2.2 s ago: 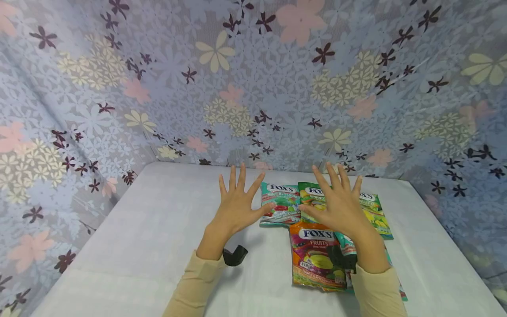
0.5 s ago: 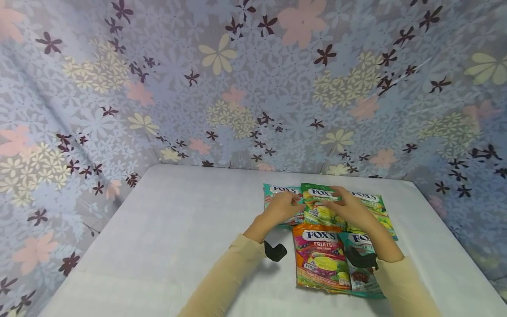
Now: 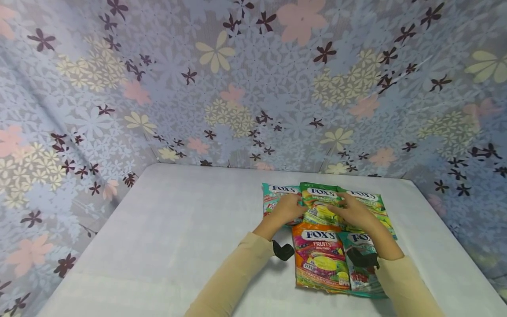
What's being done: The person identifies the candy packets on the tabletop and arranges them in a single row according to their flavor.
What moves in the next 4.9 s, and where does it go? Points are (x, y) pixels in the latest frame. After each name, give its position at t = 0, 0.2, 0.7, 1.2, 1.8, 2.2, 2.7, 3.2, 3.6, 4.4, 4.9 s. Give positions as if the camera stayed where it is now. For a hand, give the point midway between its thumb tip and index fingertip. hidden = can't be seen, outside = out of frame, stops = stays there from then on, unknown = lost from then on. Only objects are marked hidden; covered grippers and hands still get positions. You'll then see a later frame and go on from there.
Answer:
green Fox's Spring Tea candy packet: (322, 204) (321, 204) (322, 205) (322, 205) (322, 204) (322, 201) (321, 193) (314, 198) (310, 200) stops
left hand: (311, 203) (310, 202) (310, 205) (311, 206) (313, 209) (312, 201) (310, 193) (302, 195) (298, 194) (297, 193) (294, 192)
right hand: (337, 199) (339, 200) (342, 201) (340, 209) (341, 202) (341, 198) (345, 189) (339, 194) (338, 195) (338, 191) (335, 190)

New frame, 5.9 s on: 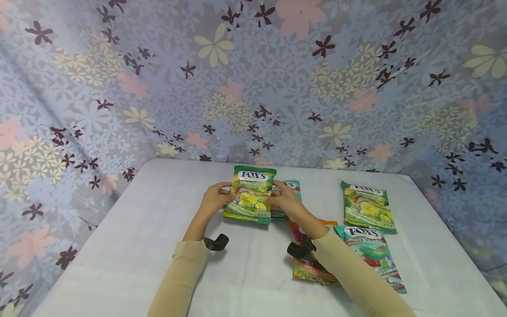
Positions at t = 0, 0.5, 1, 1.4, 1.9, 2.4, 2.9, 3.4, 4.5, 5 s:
green Fox's Spring Tea candy packet: (251, 194) (234, 193) (219, 189) (217, 191) stops
left hand: (242, 189) (224, 188) (210, 186) (207, 187) (206, 187) (206, 188) (226, 183) (272, 185) (333, 206) (345, 209)
right hand: (275, 189) (257, 188) (242, 187) (239, 190) (238, 193) (238, 194) (244, 190) (271, 188) (364, 198) (383, 204)

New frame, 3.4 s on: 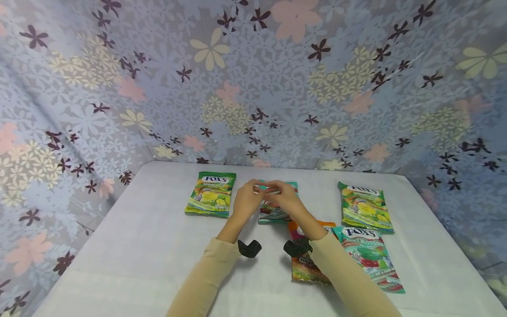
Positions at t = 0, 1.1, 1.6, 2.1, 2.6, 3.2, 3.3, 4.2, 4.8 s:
green Fox's Spring Tea candy packet: (365, 208) (365, 208) (365, 208) (364, 206) (357, 206) (351, 204) (348, 202) (326, 199) (305, 197)
left hand: (269, 187) (331, 207) (342, 210) (348, 213) (338, 207) (333, 203) (333, 202) (313, 196) (293, 197)
right hand: (269, 190) (360, 199) (379, 204) (390, 207) (382, 211) (374, 207) unknown

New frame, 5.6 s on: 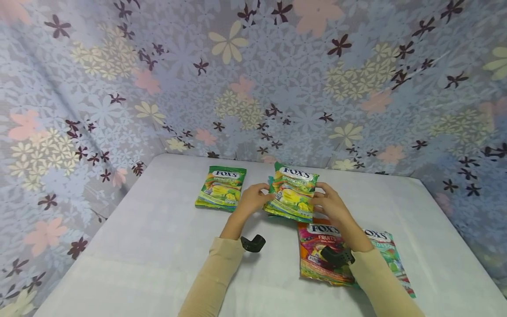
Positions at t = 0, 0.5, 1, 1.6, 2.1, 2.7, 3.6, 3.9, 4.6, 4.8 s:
green Fox's Spring Tea candy packet: (292, 192) (277, 190) (261, 189) (258, 194) (258, 191) (260, 192) (263, 189) stops
teal Fox's Mint Blossom candy packet: (299, 198) (299, 198) (299, 198) (299, 198) (299, 198) (299, 198) (299, 198) (305, 197) (308, 198) (311, 199)
left hand: (280, 191) (265, 189) (251, 190) (246, 193) (246, 191) (245, 191) (288, 195) (290, 194) (291, 198) (292, 200)
right hand: (315, 191) (299, 188) (284, 188) (280, 191) (280, 190) (282, 190) (306, 192) (314, 192) (322, 196) (323, 196)

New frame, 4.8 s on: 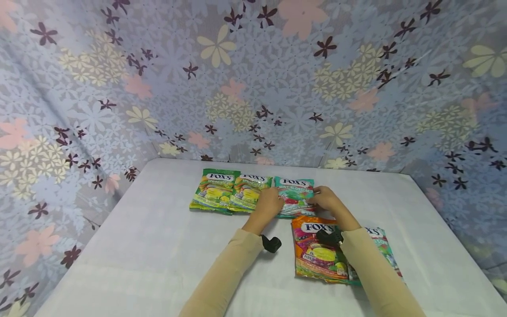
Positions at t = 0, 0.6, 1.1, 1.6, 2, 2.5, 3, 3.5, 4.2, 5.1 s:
teal Fox's Mint Blossom candy packet: (295, 197) (297, 193) (296, 186) (291, 186) (289, 184) (290, 184) (289, 182) (289, 184) (289, 189) (290, 198)
left hand: (286, 199) (288, 186) (284, 181) (279, 181) (274, 178) (276, 178) (274, 178) (276, 179) (275, 184) (277, 193)
right hand: (316, 195) (317, 188) (317, 180) (315, 180) (315, 178) (315, 179) (314, 179) (313, 181) (311, 185) (312, 193)

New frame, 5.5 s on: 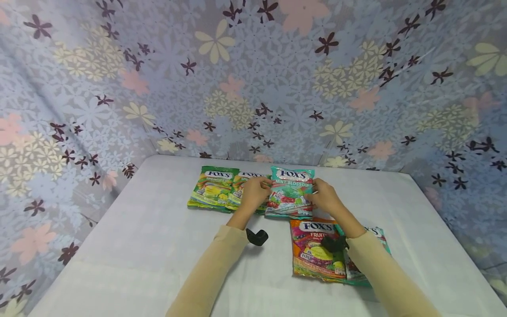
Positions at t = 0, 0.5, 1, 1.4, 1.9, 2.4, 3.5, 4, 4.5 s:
teal Fox's Mint Blossom candy packet: (372, 247) (372, 247) (372, 247) (372, 247) (372, 247) (372, 247) (368, 258) (372, 258) (376, 255)
left hand: (279, 187) (278, 187) (278, 188) (283, 189) (318, 213) (347, 243) (350, 253) (352, 254) (361, 248)
right hand: (312, 189) (311, 189) (310, 189) (312, 189) (314, 194) (334, 209) (388, 240) (390, 245) (397, 242)

